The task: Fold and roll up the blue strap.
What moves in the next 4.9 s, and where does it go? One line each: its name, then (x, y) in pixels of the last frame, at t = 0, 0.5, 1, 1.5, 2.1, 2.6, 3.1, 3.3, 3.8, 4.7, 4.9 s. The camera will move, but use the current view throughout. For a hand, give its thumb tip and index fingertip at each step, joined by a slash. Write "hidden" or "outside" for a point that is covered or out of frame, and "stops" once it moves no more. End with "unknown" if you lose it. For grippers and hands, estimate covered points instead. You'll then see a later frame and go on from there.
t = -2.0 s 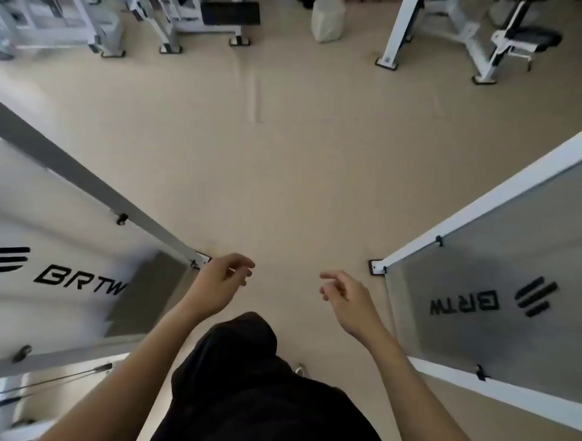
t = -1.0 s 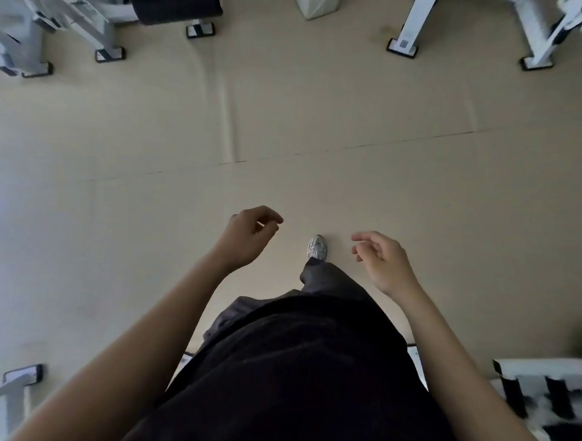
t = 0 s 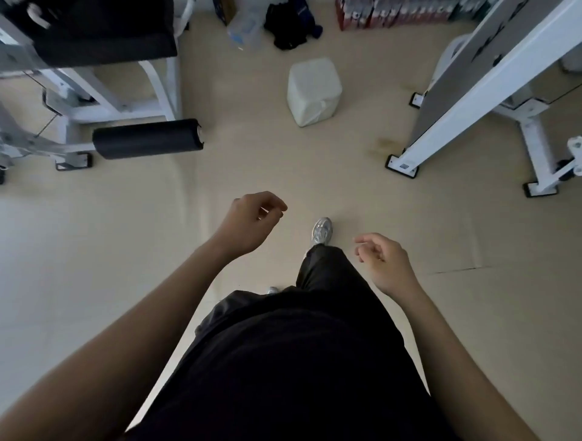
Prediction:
blue wrist strap: (307, 20) (307, 20) (307, 20) (307, 20) (307, 20) (307, 20) (307, 20) (307, 20) (304, 15) (297, 11) (292, 16)
left hand: (276, 212)/(285, 213) (286, 66)/(293, 69) outside outside outside outside outside outside (289, 4)/(291, 5) (287, 7)/(291, 11) outside/(290, 1)
right hand: (363, 250)/(352, 244) (354, 27)/(344, 27) outside outside outside outside outside outside (308, 1)/(310, 1) outside outside

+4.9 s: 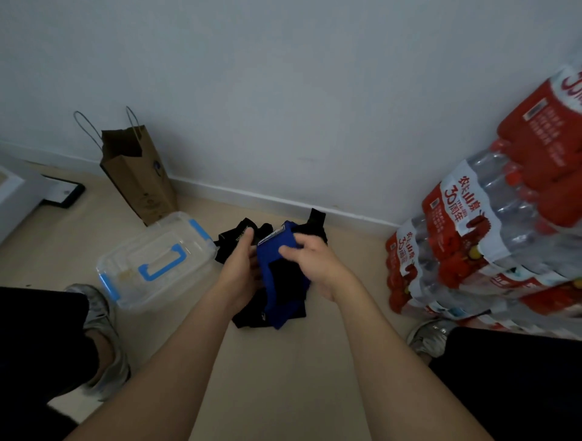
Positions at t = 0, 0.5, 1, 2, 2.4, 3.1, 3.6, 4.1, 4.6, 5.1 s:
blue wrist strap: (280, 271) (261, 324) (261, 330) (265, 360) stops
blue wrist strap: (286, 227) (286, 227) (286, 227) (286, 227) (286, 227) (293, 236) (297, 242) (292, 201) (283, 210) (278, 267)
pile of black gloves and straps: (259, 273) (259, 273) (259, 273) (259, 273) (265, 268) (267, 273) (270, 273) (276, 244) (287, 264) (289, 266)
left hand: (257, 233)/(278, 249) (270, 291)/(274, 285) (274, 326)/(264, 321) (215, 347)/(222, 323) (248, 278)/(230, 269) (248, 268)/(227, 268) (268, 265)/(232, 273) (256, 251)/(258, 259) (252, 224)/(269, 234) (257, 279)/(267, 278)
right hand: (280, 248)/(272, 244) (295, 275)/(284, 283) (299, 275)/(292, 269) (343, 325)/(337, 312) (273, 269)/(280, 242) (275, 237)/(273, 240) (305, 252)/(310, 251) (305, 195)/(306, 203) (296, 197)/(298, 202) (292, 267)/(284, 259)

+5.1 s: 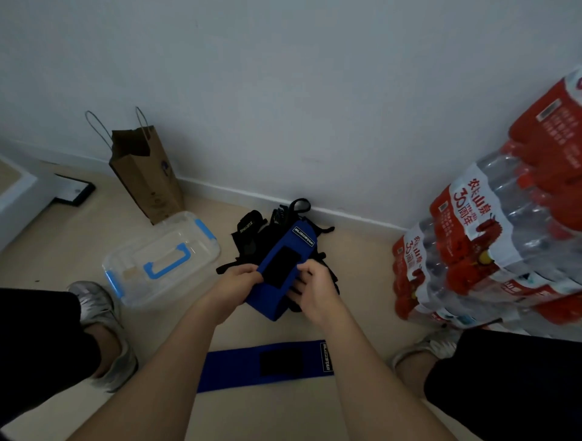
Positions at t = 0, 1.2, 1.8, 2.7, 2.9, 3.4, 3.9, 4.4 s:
blue wrist strap: (266, 364) (266, 364) (266, 364) (266, 364) (266, 364) (266, 364) (266, 364) (272, 388)
blue wrist strap: (282, 268) (267, 284) (271, 268) (263, 261) (256, 282) (229, 416) (218, 410) (215, 404)
left hand: (261, 280)/(270, 280) (273, 280)/(264, 292) (275, 271)/(263, 282) (261, 269)/(244, 275) (255, 285)/(222, 290) (212, 428)/(184, 401) (265, 377)/(254, 376) (244, 364)/(235, 372)
right hand: (296, 268)/(288, 261) (297, 240)/(295, 253) (307, 231)/(309, 217) (326, 222)/(323, 215) (340, 242)/(333, 243) (313, 386)/(312, 376) (278, 349)/(277, 354) (279, 383)/(281, 386)

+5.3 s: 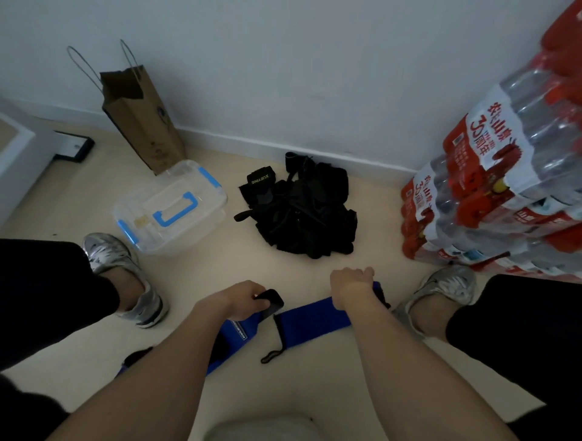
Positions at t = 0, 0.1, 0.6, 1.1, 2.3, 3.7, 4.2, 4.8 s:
blue wrist strap: (318, 318) (317, 320) (335, 305) (321, 292) (314, 302) (310, 301) (307, 303) (311, 295)
blue wrist strap: (227, 338) (230, 338) (232, 343) (227, 322) (225, 307) (224, 309) (225, 307) (221, 322)
left hand: (266, 301)/(259, 310) (268, 303)/(265, 309) (252, 320)/(254, 310) (268, 287)/(270, 282) (260, 282)/(261, 274) (258, 287)/(266, 277) (273, 280)/(269, 279) (270, 309)/(272, 283)
right hand: (346, 300)/(343, 290) (343, 303)/(337, 290) (296, 325)/(296, 311) (307, 273)/(289, 270) (276, 311)/(274, 278) (277, 280)/(283, 277) (278, 278)/(285, 273) (284, 272)/(285, 269)

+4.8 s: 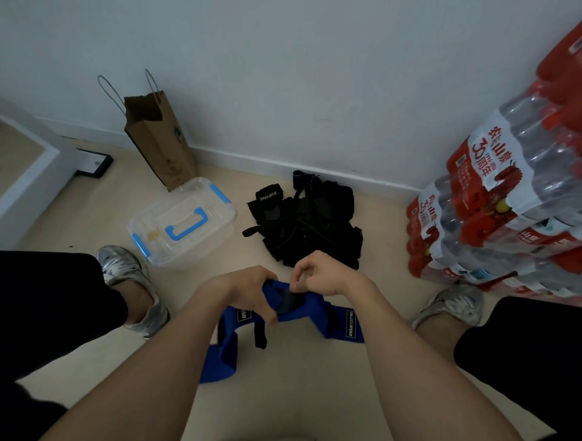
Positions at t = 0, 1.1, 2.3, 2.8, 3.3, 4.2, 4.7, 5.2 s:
blue wrist strap: (316, 311) (322, 303) (317, 323) (332, 319) (248, 295) (252, 341) (247, 354) (246, 320)
blue wrist strap: (227, 336) (234, 329) (232, 321) (305, 279) (322, 239) (276, 224) (268, 227) (264, 176)
left hand: (276, 324)/(278, 299) (278, 285)/(277, 287) (242, 256)/(251, 264) (275, 259)/(277, 261) (244, 240)/(240, 246) (234, 188)/(246, 207) (238, 160)/(253, 144) (239, 40)/(240, 44)
right hand: (290, 287)/(291, 285) (274, 265)/(283, 280) (255, 299)/(240, 295) (296, 238)/(285, 249) (322, 216)/(307, 219) (280, 196)/(276, 195) (269, 154)/(264, 151) (267, 49)/(296, 68)

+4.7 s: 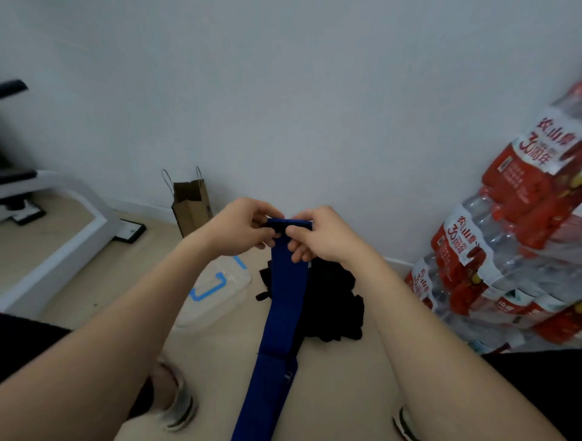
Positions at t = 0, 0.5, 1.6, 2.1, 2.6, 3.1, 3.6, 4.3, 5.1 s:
blue wrist strap: (266, 400) (271, 361) (261, 289) (258, 282) (263, 272) (272, 277) (275, 266) stops
blue wrist strap: (287, 286) (289, 247) (274, 198) (276, 191) (278, 186) (282, 183) stops
left hand: (270, 234)/(281, 224) (280, 163)/(279, 165) (270, 120)/(266, 131) (275, 125)/(277, 128) (277, 109)/(269, 123) (274, 114)/(273, 119) (270, 126)/(266, 118) (281, 136)/(286, 132) (279, 104)/(279, 136)
right hand: (291, 231)/(287, 229) (296, 168)/(314, 179) (276, 130)/(277, 123) (288, 127)/(290, 118) (291, 122)/(287, 115) (290, 108)/(287, 113) (286, 121)/(279, 126) (292, 121)/(292, 119) (292, 114)/(290, 125)

